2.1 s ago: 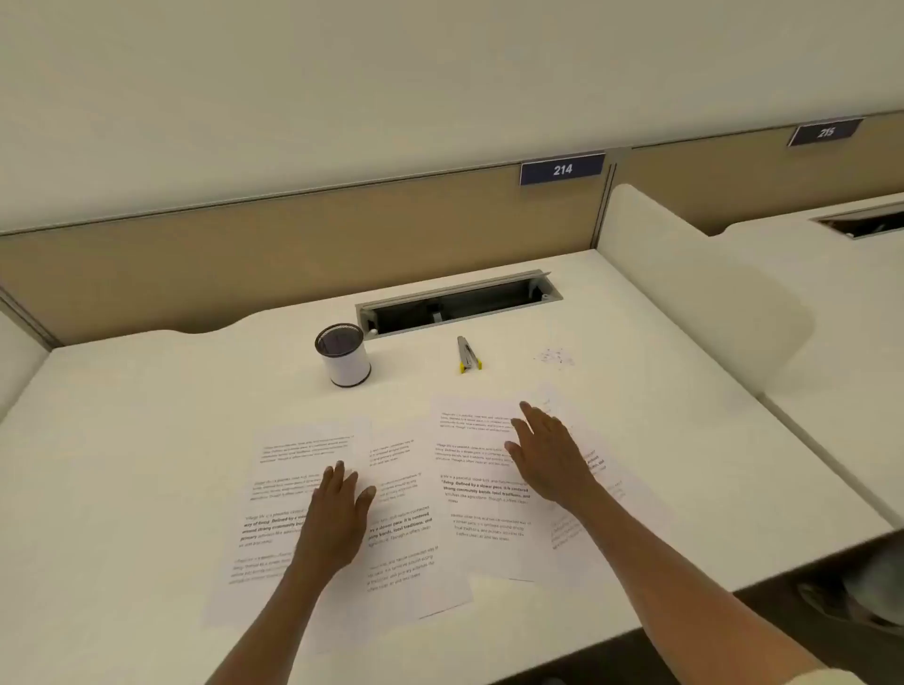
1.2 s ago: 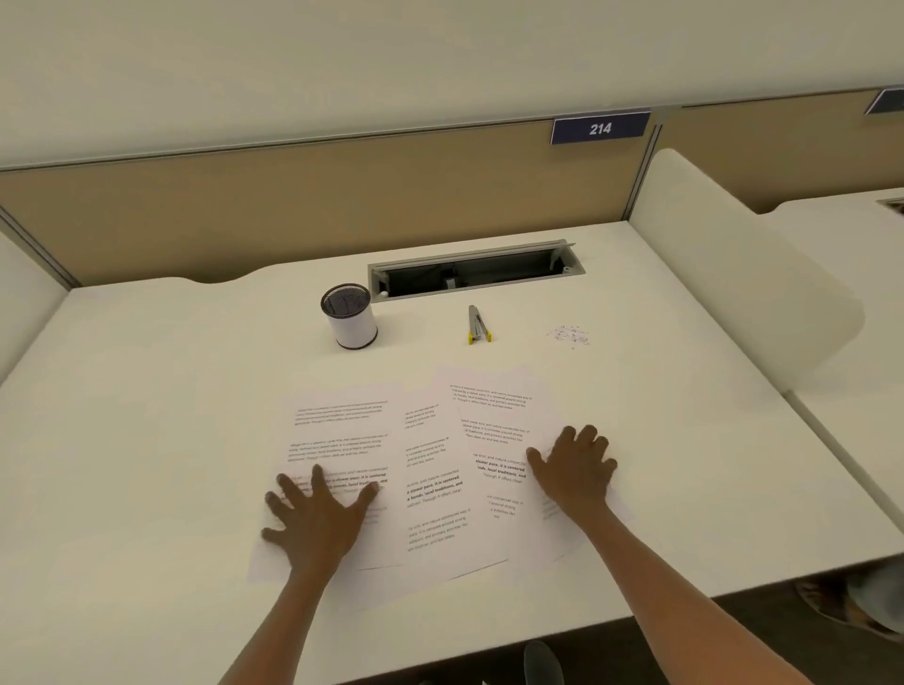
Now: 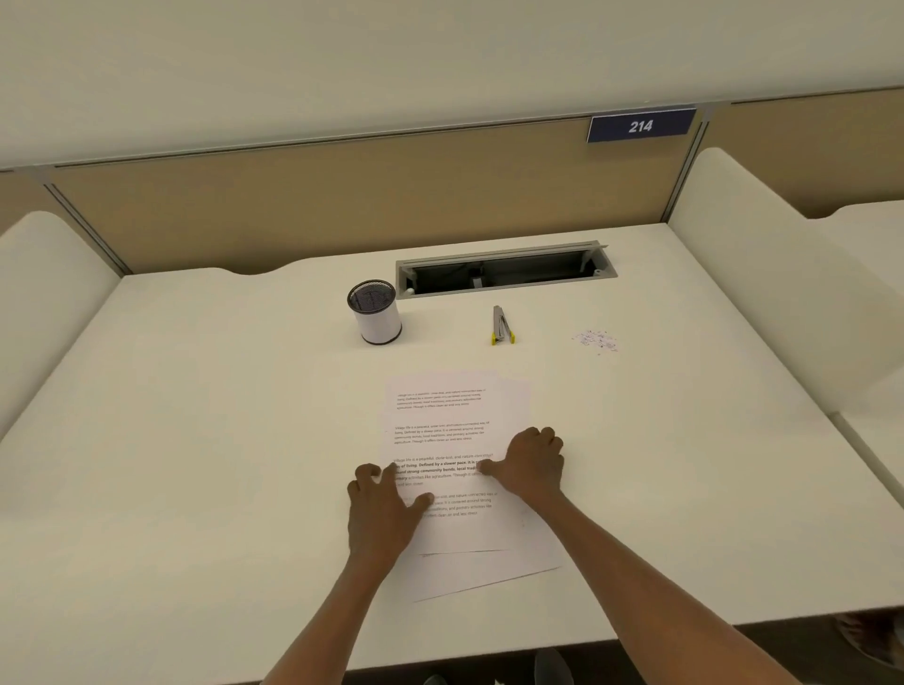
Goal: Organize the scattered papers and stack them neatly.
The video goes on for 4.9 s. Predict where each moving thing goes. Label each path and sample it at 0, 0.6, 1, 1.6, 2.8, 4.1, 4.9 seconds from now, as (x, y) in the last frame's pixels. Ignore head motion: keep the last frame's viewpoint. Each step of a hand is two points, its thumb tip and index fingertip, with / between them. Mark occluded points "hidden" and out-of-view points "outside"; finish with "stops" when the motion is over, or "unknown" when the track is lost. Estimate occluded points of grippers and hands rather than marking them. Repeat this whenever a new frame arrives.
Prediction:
stack of printed white papers: (455, 477) (449, 472) (446, 448) (450, 324) (457, 356) (453, 356) (455, 378)
left hand: (429, 492)/(390, 465) (432, 491)/(393, 461) (418, 451)/(359, 441) (405, 364)/(412, 378) (418, 363)/(402, 354) (402, 356)/(401, 348) (411, 403)/(407, 391)
right hand: (478, 460)/(529, 443) (478, 438)/(496, 428) (486, 433)/(491, 411) (501, 337)/(516, 325) (499, 359)/(504, 345) (493, 353)/(498, 337) (488, 397)/(495, 384)

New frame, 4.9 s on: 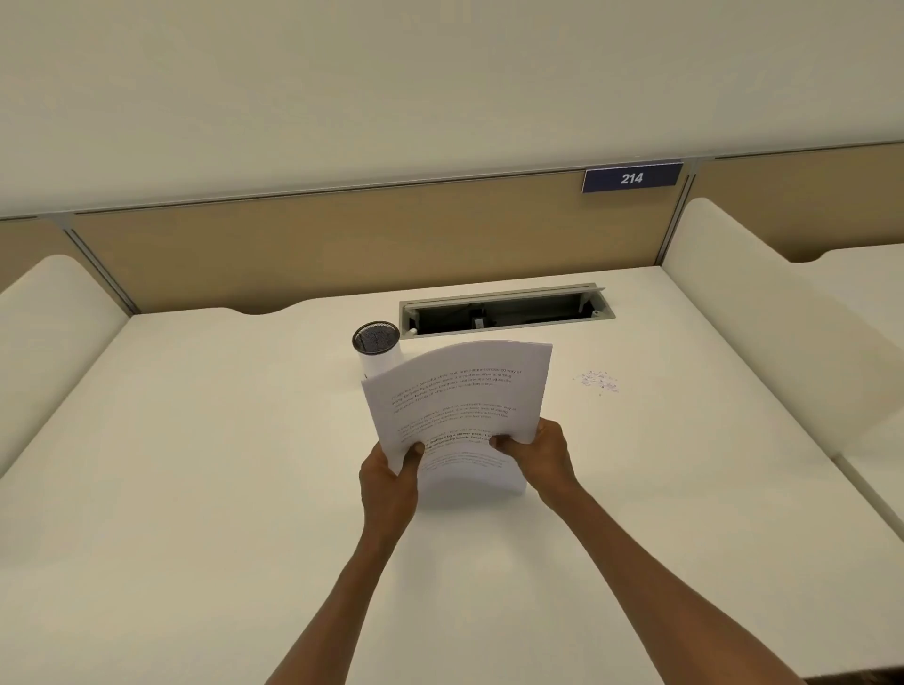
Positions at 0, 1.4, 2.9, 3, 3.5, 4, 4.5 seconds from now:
stack of printed white papers: (459, 421) (441, 428) (455, 433) (452, 432) (436, 433) (474, 420) (459, 412)
left hand: (415, 446)/(411, 434) (359, 414)/(286, 418) (398, 461)/(384, 448) (397, 462)/(385, 449) (410, 476)/(394, 461) (393, 443)/(333, 452) (419, 410)/(417, 402)
right hand: (492, 441)/(499, 427) (507, 426)/(508, 411) (514, 454)/(520, 435) (514, 452)/(520, 432) (502, 436)/(520, 443) (506, 418)/(510, 398) (500, 409)/(498, 396)

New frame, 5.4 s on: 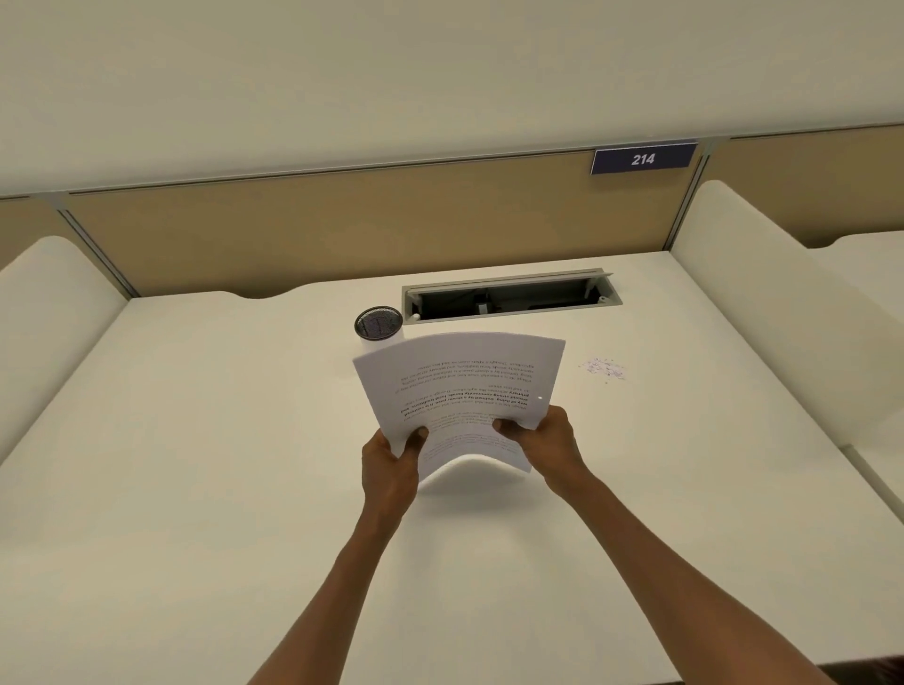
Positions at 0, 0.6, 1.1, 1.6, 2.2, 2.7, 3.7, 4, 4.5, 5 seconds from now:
stack of printed white papers: (463, 403) (429, 379) (431, 386) (466, 415) (454, 391) (459, 421) (467, 434) (472, 442) (469, 449) (480, 438)
left hand: (418, 431)/(417, 423) (413, 423)/(406, 411) (432, 432)/(424, 424) (366, 396)/(289, 392) (398, 420)/(384, 413) (404, 451)/(391, 440) (377, 375)/(349, 355) (446, 341)/(440, 320) (412, 356)/(422, 350) (401, 365)/(402, 358)
right hand: (496, 424)/(501, 404) (509, 416)/(550, 392) (494, 423)/(502, 405) (531, 422)/(534, 407) (531, 398)/(535, 386) (525, 433)/(529, 415) (527, 386)/(527, 386) (516, 382)/(516, 378) (529, 380)/(534, 374) (526, 374)/(518, 362)

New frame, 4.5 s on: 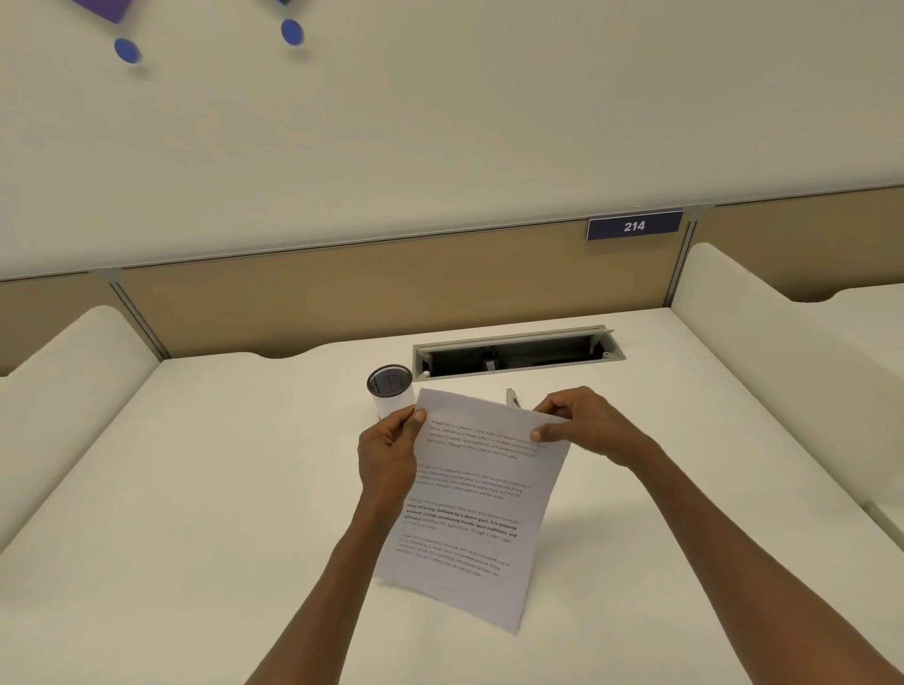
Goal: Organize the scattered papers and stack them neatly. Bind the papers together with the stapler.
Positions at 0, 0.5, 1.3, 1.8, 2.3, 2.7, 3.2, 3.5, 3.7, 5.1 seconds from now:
stack of printed white papers: (473, 504) (484, 493) (472, 508) (477, 494) (478, 489) (477, 496) (476, 503) (478, 503) (483, 499) (485, 490)
small yellow and silver stapler: (513, 398) (513, 398) (513, 398) (512, 402) (507, 379) (496, 364) (483, 392) (470, 397) stops
left hand: (418, 412)/(427, 406) (408, 421)/(410, 414) (421, 433)/(425, 427) (428, 429)/(433, 423) (437, 422)/(443, 417) (445, 419)/(449, 414) (452, 418)/(456, 411) (454, 415)/(455, 409) stops
right hand: (530, 435)/(535, 429) (528, 429)/(521, 417) (533, 398)/(541, 405) (522, 407)/(507, 408) (507, 398)/(511, 387) (492, 378)/(490, 363) (477, 403)/(472, 384) (461, 409)/(459, 399) (460, 402)/(455, 403) (464, 395)/(460, 394)

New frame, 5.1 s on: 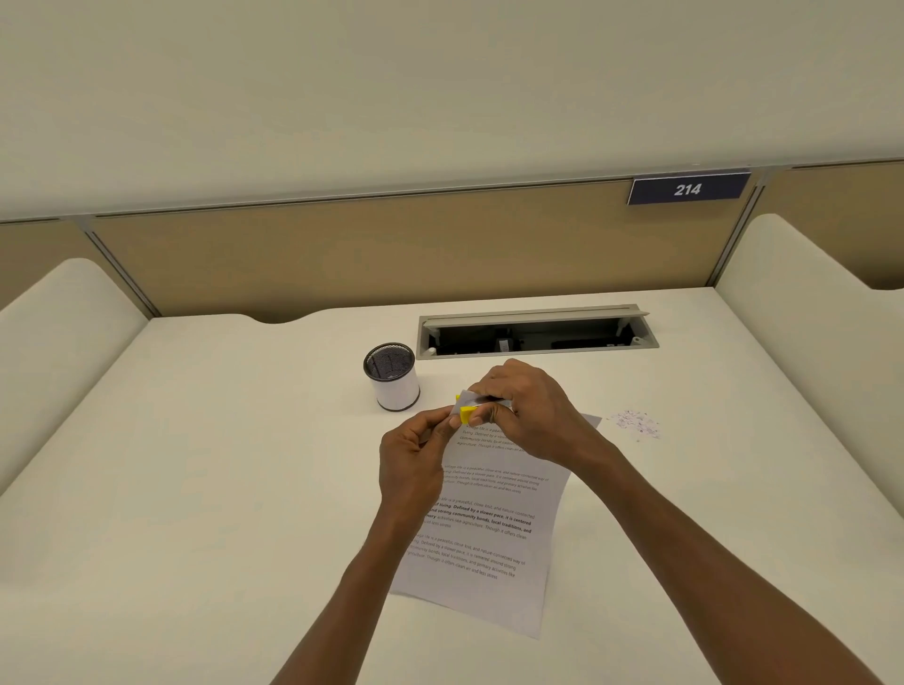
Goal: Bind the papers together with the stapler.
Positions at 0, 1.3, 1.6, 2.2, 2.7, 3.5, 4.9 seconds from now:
stack of printed white papers: (489, 516) (479, 513) (470, 517) (461, 519) (458, 520) (471, 511) (493, 510)
small yellow and silver stapler: (479, 407) (477, 410) (509, 368) (525, 387) (512, 393) (510, 379) (510, 379)
left hand: (453, 418)/(457, 408) (439, 423)/(444, 414) (422, 431)/(428, 421) (403, 442)/(412, 432) (396, 443)/(408, 436) (379, 412)/(382, 405) (384, 413)/(376, 420)
right hand: (470, 403)/(465, 397) (465, 416)/(462, 387) (510, 378)/(505, 358) (519, 384)/(536, 381) (507, 370)/(534, 390) (500, 417)/(499, 409) (514, 413)/(515, 407)

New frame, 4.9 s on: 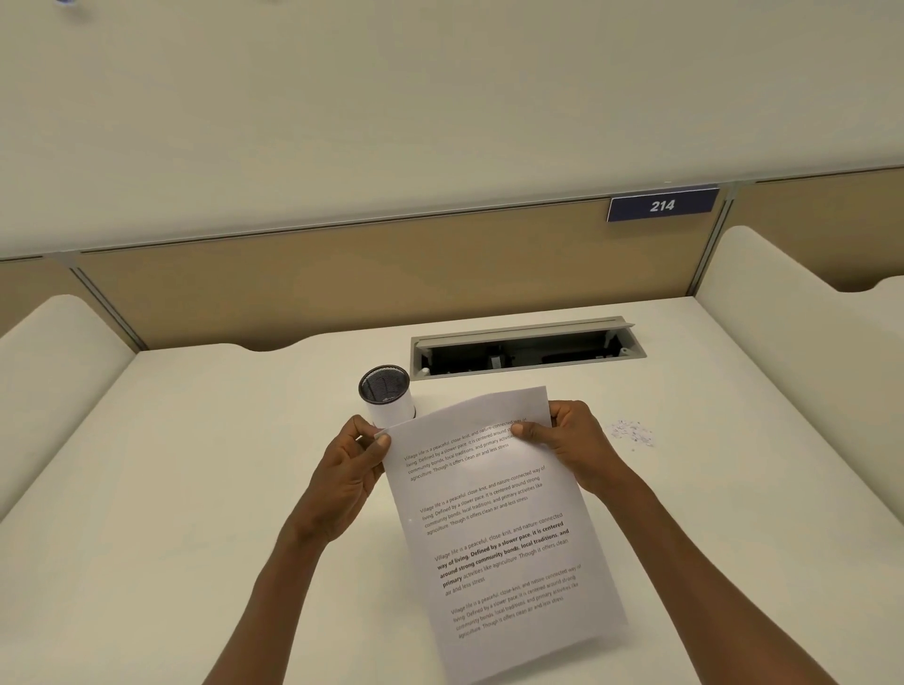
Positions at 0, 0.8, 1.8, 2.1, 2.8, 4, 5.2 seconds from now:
stack of printed white papers: (497, 528) (497, 526) (499, 499) (504, 503) (497, 496) (473, 455) (458, 442)
left hand: (385, 436)/(376, 444) (398, 436)/(378, 450) (379, 409)/(395, 407) (391, 410)/(415, 411) (409, 414)/(421, 410) (460, 391)/(449, 369) (395, 416)/(393, 416)
right hand: (513, 429)/(513, 424) (513, 430)/(511, 426) (535, 409)/(536, 406) (541, 407)/(543, 403) (542, 401)/(547, 386) (502, 401)/(500, 369) (535, 394)/(521, 373)

